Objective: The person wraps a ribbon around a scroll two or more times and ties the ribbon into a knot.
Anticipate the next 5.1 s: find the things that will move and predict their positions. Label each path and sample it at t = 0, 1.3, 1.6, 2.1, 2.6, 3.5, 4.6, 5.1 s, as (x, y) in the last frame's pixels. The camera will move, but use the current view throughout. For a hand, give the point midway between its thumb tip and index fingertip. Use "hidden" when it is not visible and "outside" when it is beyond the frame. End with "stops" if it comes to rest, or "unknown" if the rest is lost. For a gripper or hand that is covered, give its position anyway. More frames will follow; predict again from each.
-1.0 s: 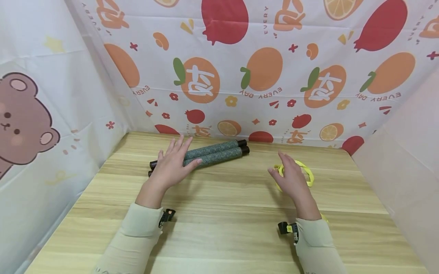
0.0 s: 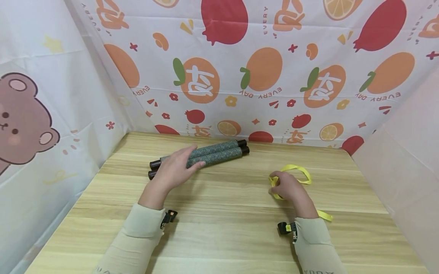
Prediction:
yellow ribbon: (292, 175) (249, 195) (249, 197) (246, 205) (237, 202) (229, 189) (232, 198) (231, 191)
left hand: (189, 154) (236, 190) (236, 192) (234, 194) (215, 200) (152, 183) (130, 184) (131, 176)
right hand: (259, 184) (226, 196) (225, 195) (228, 193) (231, 201) (285, 201) (320, 201) (323, 194)

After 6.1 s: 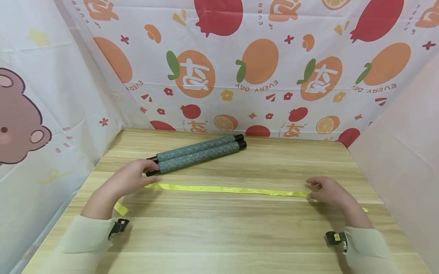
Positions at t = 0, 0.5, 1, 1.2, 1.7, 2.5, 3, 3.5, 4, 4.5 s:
left hand: (148, 175) (171, 187) (178, 191) (178, 191) (178, 191) (178, 180) (190, 151) (197, 148) (202, 151) (199, 148)
right hand: (296, 191) (275, 193) (263, 194) (262, 194) (256, 194) stops

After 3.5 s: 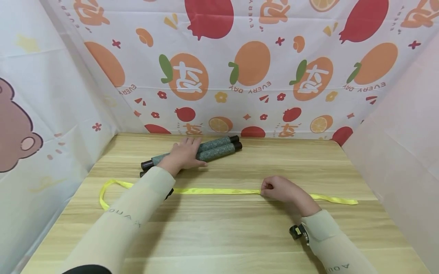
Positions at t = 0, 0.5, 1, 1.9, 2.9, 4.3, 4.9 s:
green double-roll scroll with dark ends: (193, 155) (193, 155) (193, 155) (191, 157) (203, 153) (218, 182) (219, 186)
left hand: (193, 151) (198, 154) (194, 151) (193, 156) (204, 157) (215, 188) (214, 193)
right hand: (251, 194) (251, 194) (251, 194) (251, 193) (252, 187) (228, 194) (222, 208)

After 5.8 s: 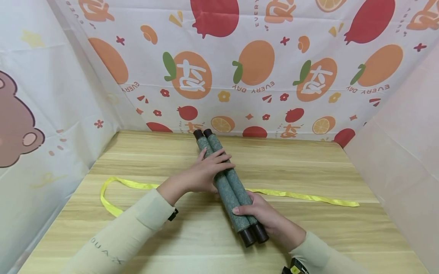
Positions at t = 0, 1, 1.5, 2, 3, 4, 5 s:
green double-roll scroll with dark ends: (226, 180) (230, 185) (230, 188) (230, 188) (230, 191) stops
left hand: (216, 180) (216, 154) (222, 161) (223, 164) (222, 168) (222, 171) (204, 172)
right hand: (220, 203) (219, 205) (216, 208) (214, 206) (219, 199) (223, 197) (236, 186)

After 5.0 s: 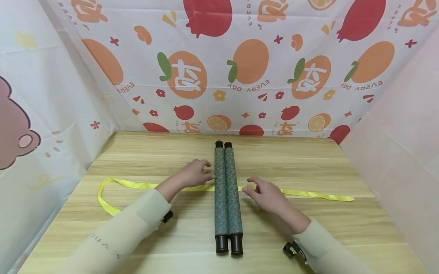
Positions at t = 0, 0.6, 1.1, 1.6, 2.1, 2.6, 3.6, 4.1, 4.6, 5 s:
yellow ribbon: (211, 188) (211, 188) (211, 188) (211, 188) (211, 187) (211, 186) (216, 178) (221, 168) (227, 168) (230, 172)
left hand: (201, 171) (180, 189) (178, 193) (178, 188) (176, 190) (185, 185) (211, 169) (213, 168) (217, 171) (219, 176)
right hand: (233, 185) (248, 190) (252, 194) (254, 193) (250, 190) (251, 191) (235, 174) (231, 171) (224, 173) (218, 178)

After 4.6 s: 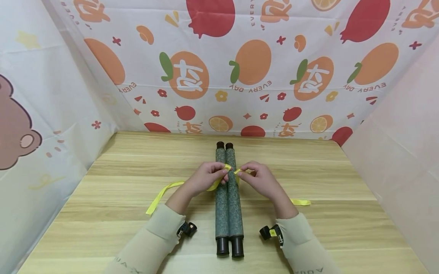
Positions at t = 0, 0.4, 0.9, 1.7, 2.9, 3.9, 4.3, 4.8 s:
right hand: (225, 174) (219, 179) (215, 176) (218, 168) (216, 174) (220, 174) (221, 171) (220, 170)

